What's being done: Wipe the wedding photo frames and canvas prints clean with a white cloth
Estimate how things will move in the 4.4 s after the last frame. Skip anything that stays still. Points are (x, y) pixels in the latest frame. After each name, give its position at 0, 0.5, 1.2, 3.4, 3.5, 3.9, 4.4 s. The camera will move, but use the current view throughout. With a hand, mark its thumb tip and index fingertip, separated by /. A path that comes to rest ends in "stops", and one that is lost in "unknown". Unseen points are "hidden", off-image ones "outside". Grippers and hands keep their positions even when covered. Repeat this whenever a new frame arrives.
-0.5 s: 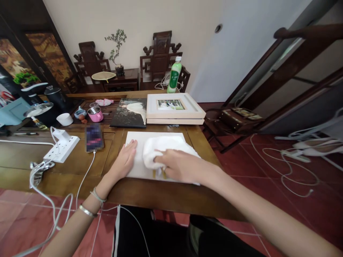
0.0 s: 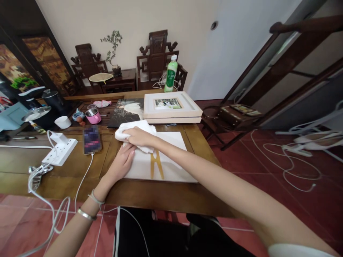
white folded cloth: (136, 135) (181, 133) (197, 178) hidden (190, 169) (170, 138) (176, 177)
right hand: (130, 138)/(125, 141) (172, 132)/(167, 131) (217, 200)/(190, 203) unknown

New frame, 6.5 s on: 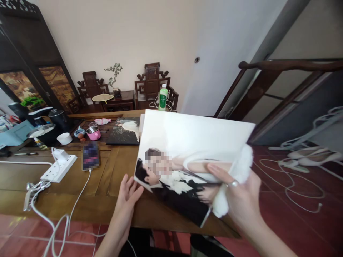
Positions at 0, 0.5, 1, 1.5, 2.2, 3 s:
white folded cloth: (171, 180) (172, 182) (174, 184) (175, 189) stops
white wedding portrait print: (155, 178) (159, 182) (122, 133) (118, 120) (119, 109) (108, 121)
dark wedding photo print: (124, 131) (124, 131) (124, 131) (124, 131) (122, 133) (120, 183)
left hand: (139, 185)/(128, 169) (134, 205)/(136, 180) (111, 152)/(113, 141) (114, 130)/(113, 123) (116, 141)/(116, 141) (111, 210)/(106, 200)

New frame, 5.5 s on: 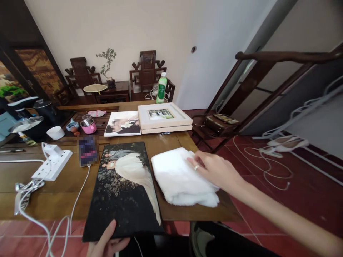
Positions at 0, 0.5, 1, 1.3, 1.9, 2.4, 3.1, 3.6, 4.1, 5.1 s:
white folded cloth: (183, 176) (191, 178) (191, 172) (222, 162) (238, 149) (201, 166) (194, 148) (183, 146) (188, 157) (200, 185)
dark wedding photo print: (124, 186) (128, 185) (130, 186) (137, 192) (172, 197) (169, 175) (166, 171) stops
left hand: (115, 233)/(112, 220) (114, 224)/(113, 214) (118, 224)/(115, 210) (115, 226)/(109, 211) (122, 196)/(122, 191) (130, 173)/(122, 165) (129, 169)/(132, 160) (130, 168)/(131, 157) (129, 168)/(129, 156) (125, 167)/(128, 156)
right hand: (190, 158)/(197, 163) (209, 170)/(215, 179) (182, 194)/(179, 192) (216, 166)/(213, 157) (235, 160)/(232, 159) (203, 182)/(194, 186) (200, 165)/(187, 167) (188, 161)/(170, 158) unknown

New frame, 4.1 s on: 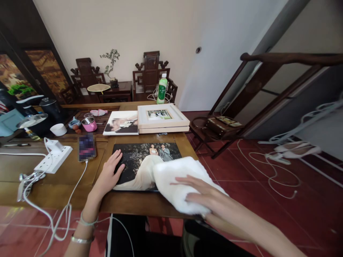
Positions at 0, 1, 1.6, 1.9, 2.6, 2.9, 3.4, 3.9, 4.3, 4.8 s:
white folded cloth: (176, 155) (185, 182) (176, 161) (190, 196) (179, 168) (181, 189) (170, 143) (179, 184) (166, 140) (178, 185)
left hand: (123, 165)/(124, 153) (119, 163)/(123, 153) (119, 163)/(123, 153) (119, 164)/(124, 154) (120, 163)/(124, 153) (120, 164)/(124, 154) (119, 161)/(124, 152) (119, 161)/(124, 152) (120, 159)/(124, 150) (121, 158)/(125, 150)

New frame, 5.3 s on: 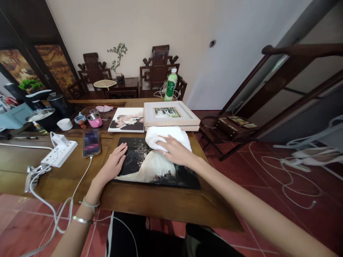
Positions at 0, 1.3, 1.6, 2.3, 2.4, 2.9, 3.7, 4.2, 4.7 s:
white folded cloth: (167, 139) (160, 184) (153, 153) (155, 184) (155, 165) (148, 145) (156, 147) (159, 167) (133, 140)
right hand: (164, 151)/(154, 147) (161, 215)/(143, 208) (149, 169)/(140, 164) (162, 209)/(142, 210) (160, 186)/(141, 185) (141, 158)/(133, 154) (146, 160)/(138, 155) (161, 185)/(149, 184) (121, 142)/(118, 140)

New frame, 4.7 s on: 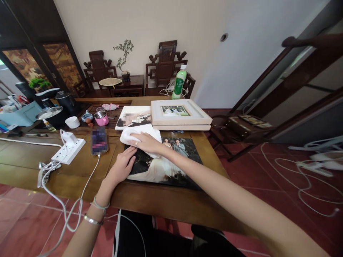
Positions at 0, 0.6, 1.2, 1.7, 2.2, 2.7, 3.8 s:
white folded cloth: (141, 138) (191, 141) (210, 193) (187, 139) (202, 184) (184, 145) (176, 143)
right hand: (129, 140)/(126, 138) (186, 140)/(181, 136) (215, 221)/(202, 214) (179, 144)/(174, 139) (204, 208)/(199, 212) (177, 153)/(171, 148) (170, 149)/(163, 144)

